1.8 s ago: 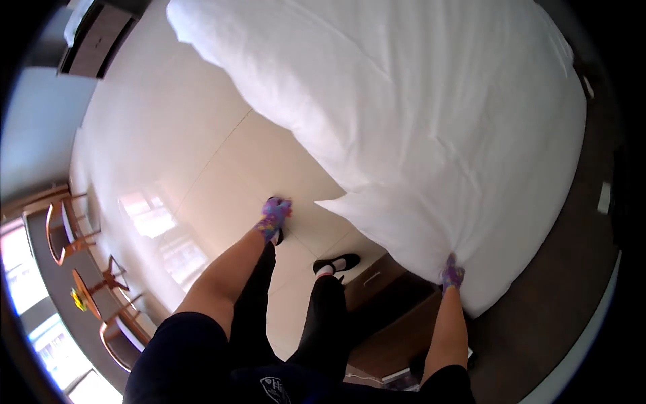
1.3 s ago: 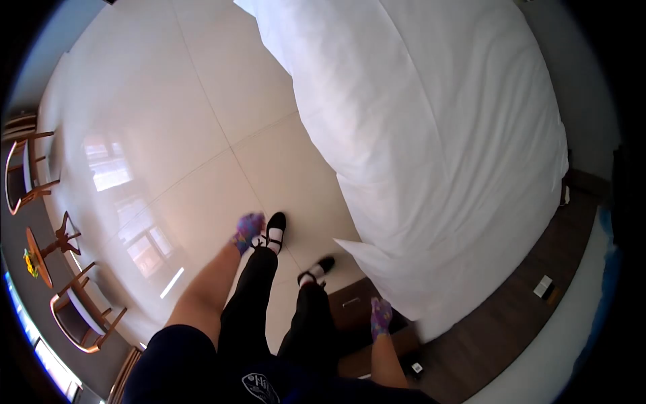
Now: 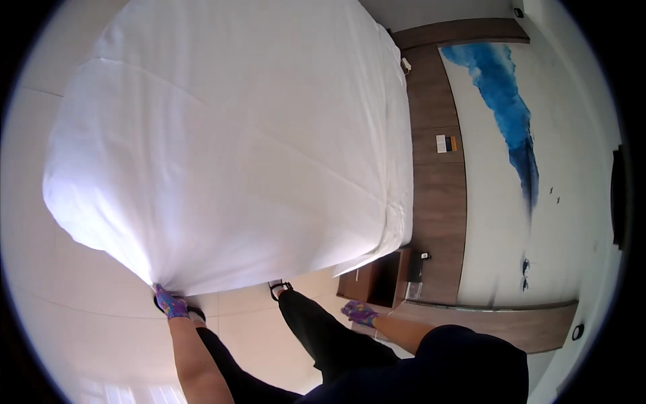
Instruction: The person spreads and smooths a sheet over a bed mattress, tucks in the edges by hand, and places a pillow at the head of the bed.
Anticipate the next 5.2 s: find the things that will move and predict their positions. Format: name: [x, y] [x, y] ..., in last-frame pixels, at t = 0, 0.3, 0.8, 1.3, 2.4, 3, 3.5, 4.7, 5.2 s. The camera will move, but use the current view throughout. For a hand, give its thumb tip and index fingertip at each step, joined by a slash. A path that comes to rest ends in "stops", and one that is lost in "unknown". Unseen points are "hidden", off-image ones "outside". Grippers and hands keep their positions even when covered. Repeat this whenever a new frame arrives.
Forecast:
white duvet: [232, 141] [209, 159] [168, 119] [99, 115] [251, 86] [276, 106] [276, 106] outside outside
left hand: [154, 282]/[162, 279] [176, 320]/[182, 312] [77, 279]/[91, 266] [42, 330]/[45, 313] unknown
right hand: [339, 307]/[342, 309] [269, 301]/[269, 306] [214, 307]/[208, 308] [71, 310]/[66, 303] unknown

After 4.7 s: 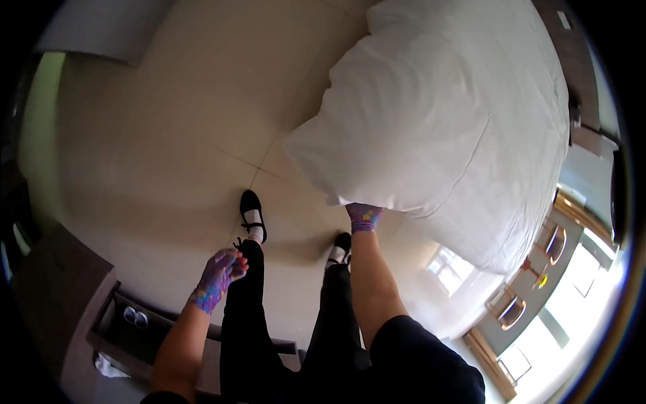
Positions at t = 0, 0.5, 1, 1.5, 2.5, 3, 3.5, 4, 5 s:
white duvet: [449, 131] [432, 162] [485, 117] [459, 144] [426, 162] [465, 141] [447, 145] [439, 156] [447, 124]
left hand: [235, 254]/[240, 255] [302, 158]/[322, 159] [263, 155]/[269, 162] [242, 157]/[247, 164] [236, 162]/[244, 166] [231, 169]/[242, 173] [228, 171]/[243, 173] [235, 175]/[246, 172] [168, 181]/[172, 180]
right hand: [390, 192]/[373, 175] [384, 220]/[365, 205] [399, 224]/[377, 209] [398, 238]/[384, 227] [404, 239]/[398, 235] [387, 255]/[377, 244] [406, 242]/[405, 228] [392, 267]/[388, 258] [401, 257]/[390, 245]

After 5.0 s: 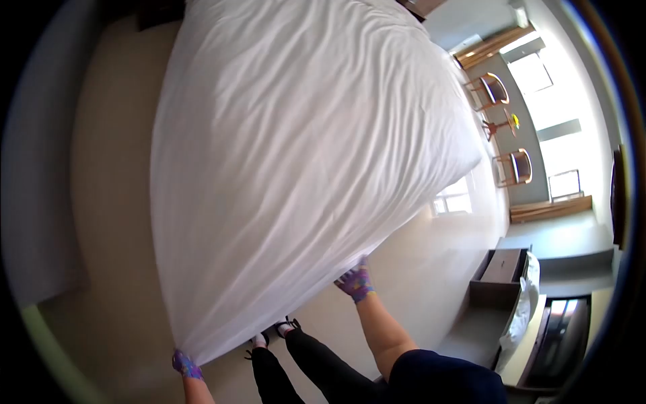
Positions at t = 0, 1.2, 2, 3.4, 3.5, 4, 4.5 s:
white duvet: [303, 141] [319, 95] [319, 95] outside outside outside outside
right hand: [361, 261]/[347, 261] [320, 402]/[317, 380] outside/[191, 2] outside outside outside outside

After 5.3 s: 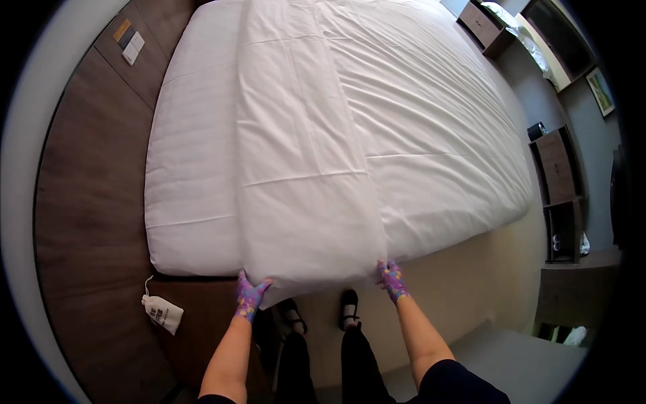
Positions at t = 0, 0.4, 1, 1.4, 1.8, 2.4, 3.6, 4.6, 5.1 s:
white duvet: [363, 146] [364, 148] [360, 140] [371, 162] [386, 144] [382, 147] [381, 128] stops
left hand: [266, 283]/[251, 273] [265, 283]/[256, 274] [263, 294]/[254, 288] [272, 297]/[249, 286] [269, 278]/[247, 265] [256, 276]/[244, 266] [332, 361]/[320, 354] [508, 269]/[499, 263] [547, 227]/[541, 227]
right hand: [382, 261]/[379, 264] [379, 269]/[376, 275] [376, 286]/[381, 281] [384, 276]/[389, 269] [387, 259]/[392, 258] [370, 292]/[367, 297] [432, 368]/[432, 369] [510, 341]/[506, 343] [548, 293]/[545, 297]

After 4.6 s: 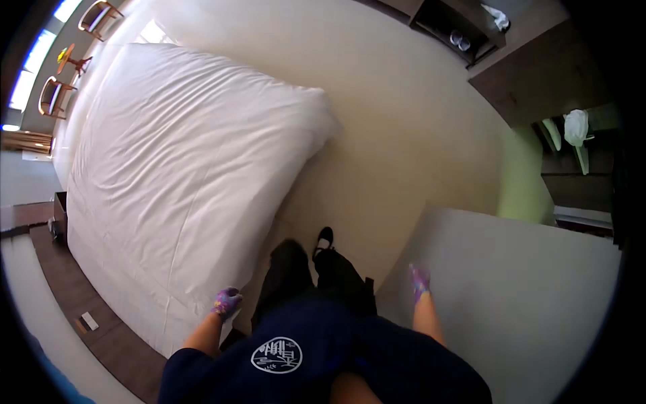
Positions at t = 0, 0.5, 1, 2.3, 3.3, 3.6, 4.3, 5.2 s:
white duvet: [187, 167] [187, 167] [187, 167] [173, 81] [170, 79] [172, 78] [163, 80] [166, 124]
left hand: [239, 299]/[235, 294] [273, 200]/[270, 203] [333, 100]/[327, 106] [205, 62]/[199, 68] [182, 65]/[182, 69] [194, 54]/[186, 63] [199, 48]/[196, 51] [219, 70]/[221, 70]
right hand: [405, 272]/[407, 270] [428, 185]/[430, 190] [429, 88]/[431, 92] [207, 51]/[204, 56] [187, 68]/[194, 73] [193, 51]/[198, 53] [188, 47]/[193, 51] [185, 40]/[190, 43]

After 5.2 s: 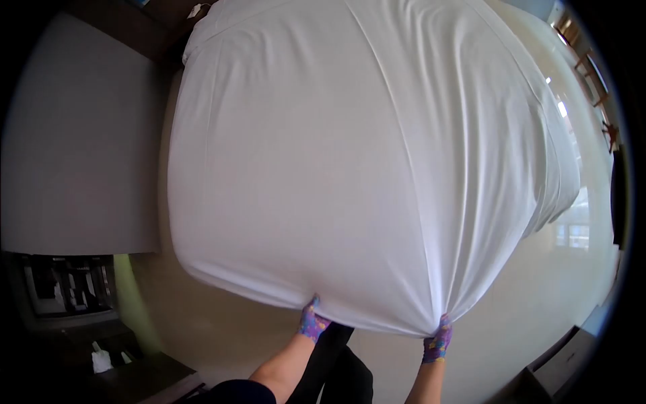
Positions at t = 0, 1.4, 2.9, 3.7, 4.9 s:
white duvet: [348, 162] [485, 150] [557, 133] [537, 113] [560, 140]
left hand: [319, 297]/[330, 296] [510, 281]/[509, 278] [577, 207]/[576, 210] [584, 218]/[584, 221] [583, 212]/[582, 217]
right hand: [448, 313]/[443, 309] [543, 252]/[531, 248] [581, 216]/[580, 215] [567, 202]/[563, 203] [574, 220]/[573, 227]

